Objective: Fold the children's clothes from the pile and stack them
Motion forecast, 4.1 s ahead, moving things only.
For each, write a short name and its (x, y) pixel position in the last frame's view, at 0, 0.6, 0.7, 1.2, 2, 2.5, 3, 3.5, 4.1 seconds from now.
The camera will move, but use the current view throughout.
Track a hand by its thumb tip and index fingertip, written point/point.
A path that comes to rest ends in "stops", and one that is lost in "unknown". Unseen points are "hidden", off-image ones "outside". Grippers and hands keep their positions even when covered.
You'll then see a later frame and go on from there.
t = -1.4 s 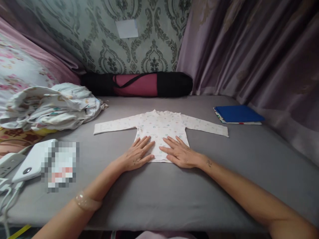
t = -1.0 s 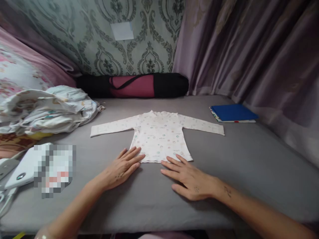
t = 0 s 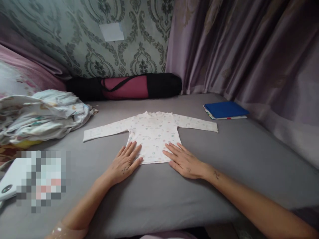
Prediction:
left hand: (141, 161)/(141, 146) (123, 172)/(129, 157) (120, 175)/(126, 160) (157, 132)/(159, 128) (172, 120)/(172, 115) (175, 122)/(172, 116) (164, 116)/(164, 112) (144, 114)/(144, 115) (142, 118)/(141, 112)
right hand: (170, 164)/(163, 152) (187, 185)/(177, 168) (193, 184)/(182, 171) (213, 123)/(214, 122) (213, 103)/(214, 102) (197, 94)/(199, 90) (180, 94)/(180, 91) (161, 105)/(160, 102) (160, 108)/(159, 109)

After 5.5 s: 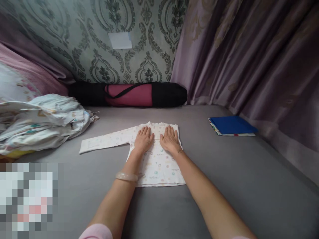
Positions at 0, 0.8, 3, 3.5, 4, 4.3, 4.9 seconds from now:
white patterned long-sleeve child's shirt: (158, 154) (158, 154) (152, 150) (154, 150) (153, 153) (156, 154) (158, 154)
left hand: (153, 135)/(150, 128) (152, 134)/(144, 128) (100, 110)/(96, 111) (144, 112)/(142, 114) (133, 108)/(130, 110) (153, 113)/(152, 113) (137, 135)/(135, 130)

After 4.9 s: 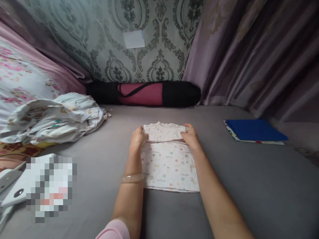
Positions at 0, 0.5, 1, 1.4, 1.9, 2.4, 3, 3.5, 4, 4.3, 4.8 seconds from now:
left hand: (147, 135)/(144, 130) (139, 125)/(139, 123) (156, 131)/(155, 127) (156, 135)/(154, 128) (157, 135)/(150, 128) (155, 138)/(151, 130) (153, 151)/(151, 141) (154, 152)/(152, 141) (154, 153)/(152, 142) (148, 147)/(149, 141) (152, 152)/(153, 144)
right hand: (182, 133)/(184, 125) (182, 132)/(178, 128) (152, 140)/(153, 129) (162, 137)/(166, 128) (174, 137)/(181, 129) (176, 132)/(176, 124) (172, 134)/(168, 126) (167, 132)/(164, 125) (155, 132)/(153, 125) (147, 137)/(145, 129) (181, 138)/(180, 129)

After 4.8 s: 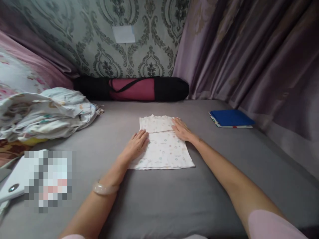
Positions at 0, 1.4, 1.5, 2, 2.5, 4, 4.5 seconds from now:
white patterned long-sleeve child's shirt: (160, 142) (162, 143) (162, 142) (162, 131) (162, 128) (161, 125) (160, 125)
left hand: (148, 141)/(149, 134) (130, 167)/(138, 157) (131, 163)/(137, 156) (133, 133)/(132, 134) (136, 118)/(137, 119) (140, 117)/(140, 117) (154, 122)/(155, 118)
right hand: (174, 127)/(172, 120) (192, 160)/(187, 158) (192, 157)/(187, 156) (191, 133)/(190, 132) (186, 119)/(185, 119) (181, 118)/(180, 118) (157, 122)/(155, 117)

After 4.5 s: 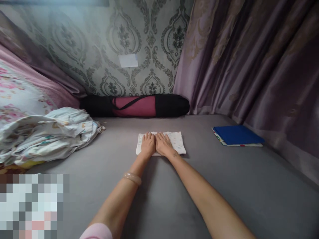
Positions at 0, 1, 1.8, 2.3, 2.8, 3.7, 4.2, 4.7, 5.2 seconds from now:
left hand: (154, 141)/(155, 136) (153, 143)/(144, 136) (142, 146)/(139, 140) (139, 148)/(138, 141) (141, 150)/(142, 143) (141, 149)/(142, 144) (134, 147)/(137, 142) (126, 145)/(129, 139) (131, 144)/(134, 140)
right hand: (157, 141)/(155, 135) (171, 140)/(172, 134) (179, 138)/(179, 134) (171, 140)/(173, 133) (169, 141)/(171, 135) (149, 140)/(150, 134) (143, 141)/(145, 134) (133, 145)/(137, 137) (141, 142)/(145, 135)

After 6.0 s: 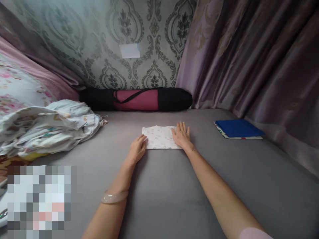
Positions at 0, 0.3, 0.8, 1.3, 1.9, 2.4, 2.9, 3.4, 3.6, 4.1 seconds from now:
white patterned long-sleeve child's shirt: (163, 137) (163, 137) (166, 137) (167, 138) (173, 145) (173, 150) (173, 149) (158, 153) (153, 154) (150, 154)
left hand: (146, 142)/(148, 138) (145, 142)/(145, 138) (145, 143)/(141, 146) (147, 141)/(144, 144) (150, 150)/(150, 149) (162, 144)/(166, 140) (167, 144)/(166, 138) (168, 148)/(167, 140) (146, 143)/(147, 142) (143, 143)/(143, 149)
right hand: (171, 130)/(176, 125) (177, 131)/(180, 127) (184, 136)/(187, 138) (185, 133)/(187, 132) (190, 144)/(189, 141) (186, 140)/(191, 145) (187, 140)/(190, 140) (158, 136)/(160, 136) (149, 140)/(150, 143) (155, 134)/(151, 135)

